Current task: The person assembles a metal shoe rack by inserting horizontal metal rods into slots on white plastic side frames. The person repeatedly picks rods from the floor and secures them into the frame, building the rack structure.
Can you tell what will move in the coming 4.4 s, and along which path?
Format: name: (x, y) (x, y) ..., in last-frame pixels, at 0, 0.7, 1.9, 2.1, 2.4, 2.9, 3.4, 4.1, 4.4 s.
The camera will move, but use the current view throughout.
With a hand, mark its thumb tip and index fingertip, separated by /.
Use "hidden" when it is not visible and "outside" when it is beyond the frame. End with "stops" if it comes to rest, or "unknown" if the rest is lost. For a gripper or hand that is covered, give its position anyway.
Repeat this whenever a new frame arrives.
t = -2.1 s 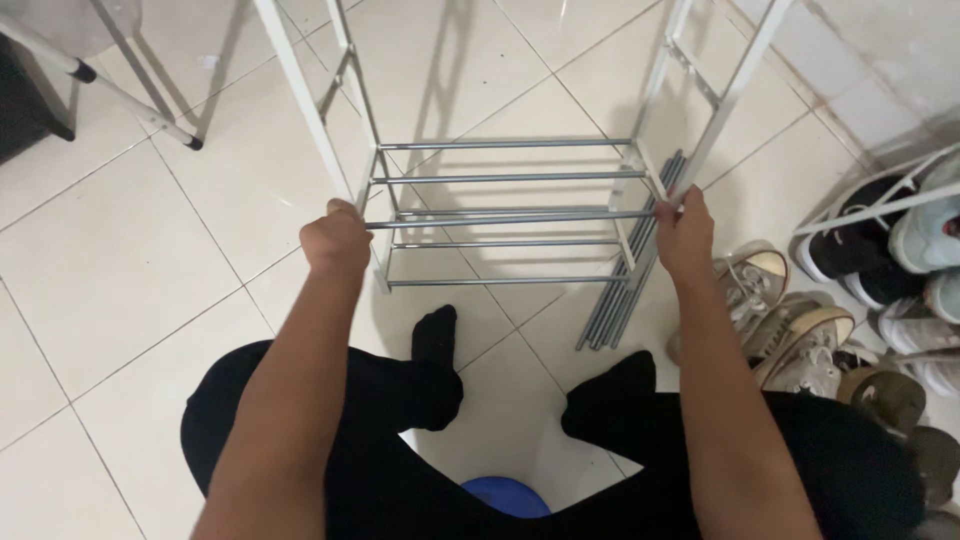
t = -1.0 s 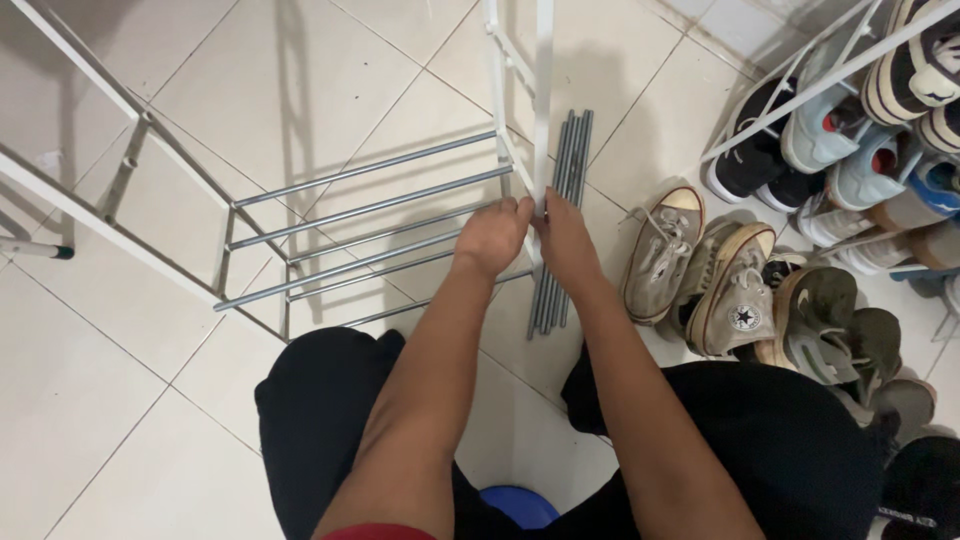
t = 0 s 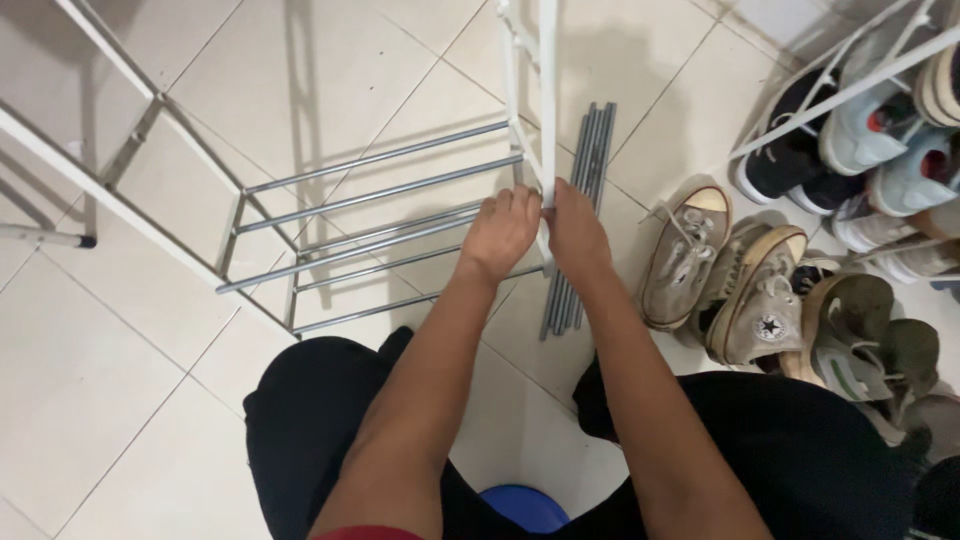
white shoe rack frame with metal rods: (393, 207) (383, 214) (384, 213) (377, 212) stops
gray metal rod: (381, 246) (371, 257) (370, 250) (367, 253) (367, 257) (360, 257) stops
left hand: (525, 219)/(526, 201) (532, 224)/(514, 214) (515, 224)/(516, 199) (521, 238)/(508, 205) (521, 232)/(507, 217) (520, 237)/(501, 208) (516, 225)/(501, 198) (500, 207)/(499, 217) (497, 214)/(500, 204)
right hand: (544, 214)/(551, 185) (540, 220)/(543, 189) (534, 216)/(538, 189) (529, 216)/(532, 188) (528, 218)/(531, 188) (522, 217)/(524, 188) stops

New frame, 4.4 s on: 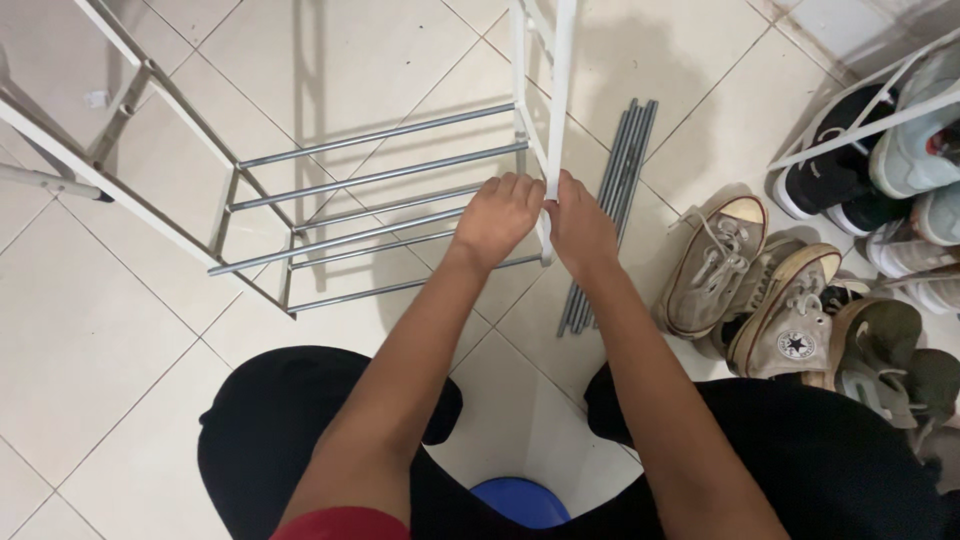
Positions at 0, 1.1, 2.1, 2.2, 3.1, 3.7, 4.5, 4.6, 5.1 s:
white shoe rack frame with metal rods: (393, 192) (390, 194) (381, 201) (382, 202) (355, 214) stops
gray metal rod: (378, 233) (372, 236) (360, 272) (362, 273) (437, 299) (682, 228) (663, 257) (647, 255) (642, 231)
left hand: (526, 205)/(529, 195) (541, 198)/(520, 203) (512, 225)/(500, 215) (507, 223)/(499, 209) (550, 236)/(539, 213) (560, 282)/(567, 247) (616, 294)/(619, 279) (628, 284)/(625, 269) (646, 251)/(637, 231)
right hand: (547, 204)/(554, 177) (539, 206)/(550, 176) (534, 222)/(552, 192) (534, 219)/(551, 193) (552, 224)/(557, 229) (839, 176)/(815, 181) (803, 193)/(789, 191) (736, 204)/(730, 198) (626, 284)/(633, 247)

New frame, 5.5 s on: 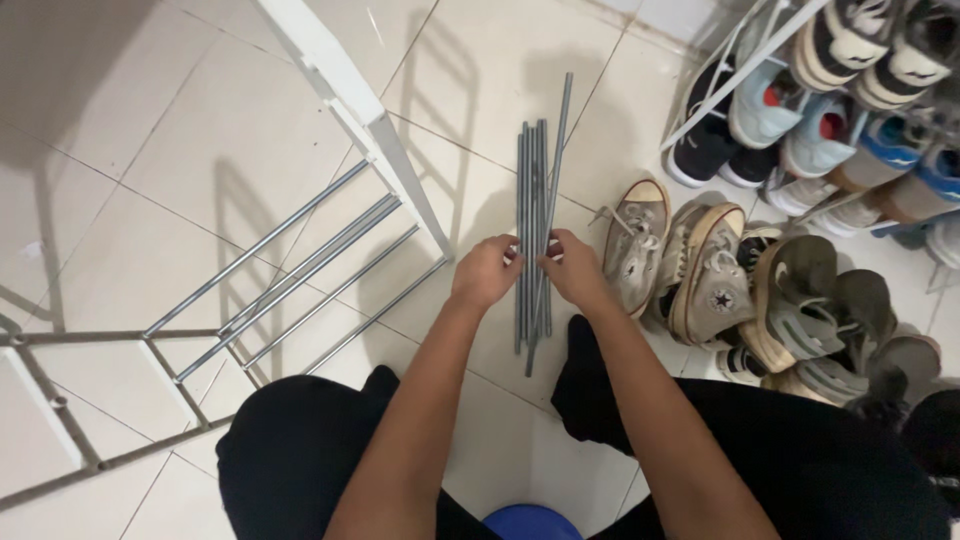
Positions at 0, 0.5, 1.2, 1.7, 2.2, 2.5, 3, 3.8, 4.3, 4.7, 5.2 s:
white shoe rack frame with metal rods: (293, 293) (293, 293) (293, 293) (293, 293) (293, 293) (285, 276) (304, 284) (393, 287) (392, 302) (378, 301) (365, 285)
gray metal rod: (288, 291) (288, 291) (288, 291) (288, 291) (288, 291) (288, 278) (304, 291) (350, 326) (385, 323) (360, 338) (349, 317)
left hand: (520, 260)/(515, 242) (512, 270)/(499, 249) (514, 273)/(503, 253) (494, 278)/(485, 258) (346, 318)/(340, 309) (210, 367)/(172, 355) (177, 353)/(179, 364) (142, 347)/(155, 345) (148, 328)/(155, 330) (136, 309)/(162, 316) (182, 327)/(100, 304)
right hand: (541, 260)/(551, 234) (532, 249)/(542, 235) (535, 247)/(547, 233) (503, 237)/(513, 226) (373, 299)/(374, 282) (323, 301)/(298, 267) (303, 306)/(298, 294) (255, 350)/(276, 324) (237, 344)/(286, 329) (204, 345)/(227, 323) (178, 312)/(220, 308)

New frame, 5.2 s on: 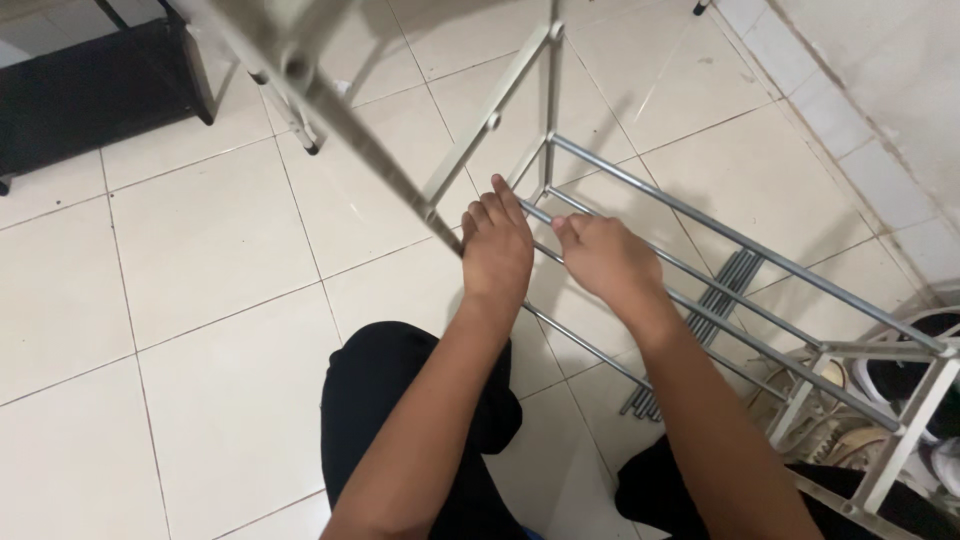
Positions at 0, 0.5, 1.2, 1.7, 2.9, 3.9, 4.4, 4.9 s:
white shoe rack frame with metal rods: (682, 293) (675, 295) (678, 300) (678, 296) (669, 300) (665, 301) stops
gray metal rod: (701, 310) (688, 314) (687, 315) (689, 313) (685, 320) (679, 324) (675, 323) (671, 321)
left hand: (508, 226)/(492, 177) (492, 235)/(489, 202) (495, 235)/(493, 204) (497, 224)/(494, 207) (498, 230)/(499, 209) (497, 226)/(500, 209) (495, 225)/(495, 210) (489, 229)/(490, 217)
right hand: (556, 220)/(559, 234) (543, 231)/(565, 240) (525, 215)/(537, 227) (525, 219)/(528, 212) (512, 211)/(521, 222) (518, 205)/(520, 223) (519, 218)/(522, 225) (516, 227)/(521, 226)

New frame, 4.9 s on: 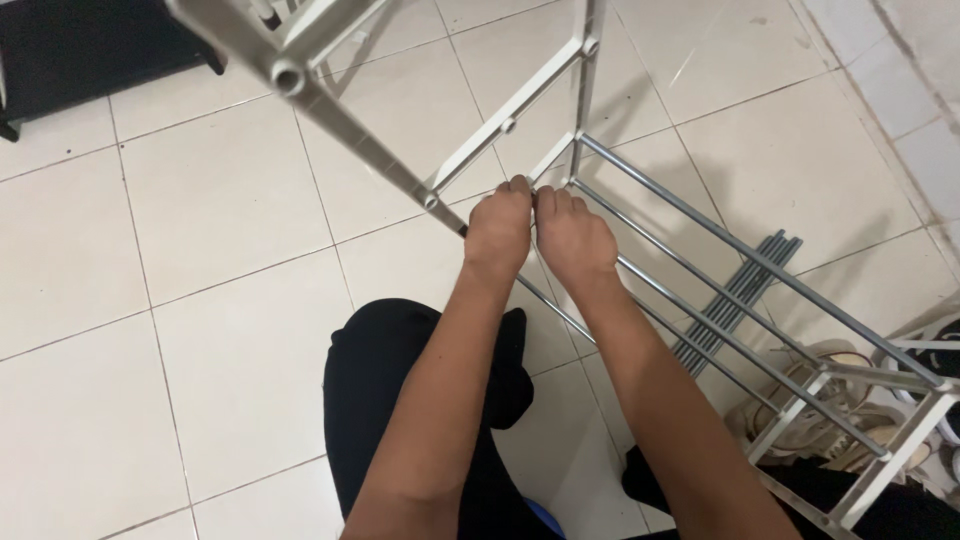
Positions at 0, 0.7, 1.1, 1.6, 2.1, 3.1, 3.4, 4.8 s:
white shoe rack frame with metal rods: (693, 300) (691, 303) (687, 306) (683, 302) (686, 305) (689, 302) (688, 303) (587, 264)
gray metal rod: (705, 321) (702, 324) (700, 326) (699, 324) (695, 326) (698, 329) (696, 325) (592, 255)
left hand: (514, 212)/(516, 198) (513, 212)/(517, 199) (516, 213)/(518, 202) (515, 214)/(520, 200) (512, 210)/(516, 198) (516, 204)/(511, 185) (513, 208)/(512, 193) (472, 243)/(442, 195)
right hand: (543, 210)/(548, 209) (541, 210)/(547, 212) (539, 195)/(545, 212) (539, 192)/(537, 213) (537, 207)/(539, 209) (529, 194)/(534, 203) (532, 203)/(535, 204) (598, 265)/(609, 262)

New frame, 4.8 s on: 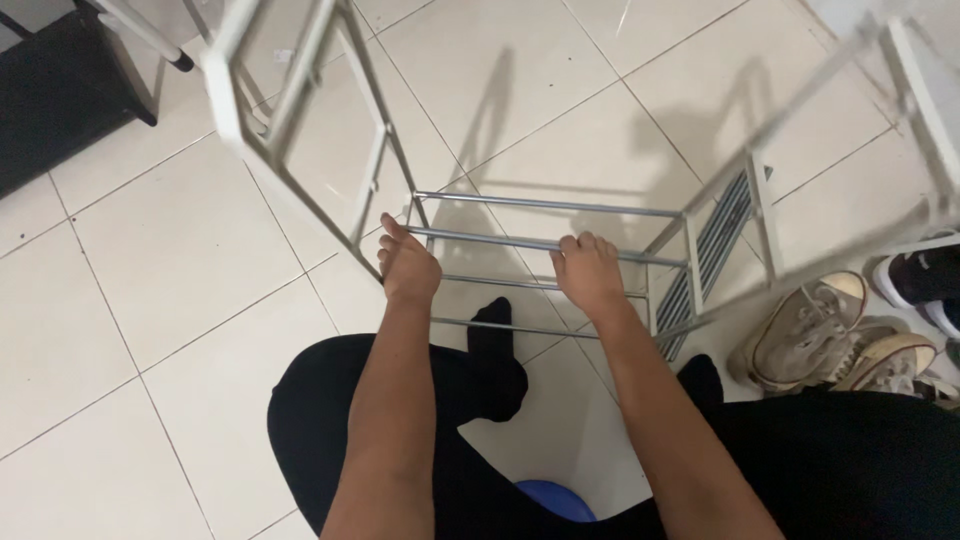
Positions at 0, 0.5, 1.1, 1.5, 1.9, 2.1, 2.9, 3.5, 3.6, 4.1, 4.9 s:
white shoe rack frame with metal rods: (543, 255) (543, 247) (528, 253) (528, 245) (508, 249) (501, 247) stops
gray metal rod: (546, 245) (547, 241) (523, 258) (521, 253) (506, 257) (497, 260) (494, 267) (497, 261) (497, 263) (500, 265) (463, 276)
left hand: (422, 258)/(379, 215) (419, 262)/(396, 236) (409, 276)/(391, 238) (516, 256)/(521, 218) (609, 267)/(621, 235) (620, 265)/(629, 236) (632, 247)/(619, 245) (628, 235)/(624, 236) (628, 231)/(625, 236) (633, 255)/(638, 222) (612, 251)/(587, 254)
right hand: (554, 253)/(565, 247) (547, 251)/(553, 243) (622, 279)/(656, 248) (656, 273)/(678, 249) (644, 258)/(668, 234) (642, 265)/(672, 240) (640, 249)/(661, 250) (646, 249)/(658, 245) stops

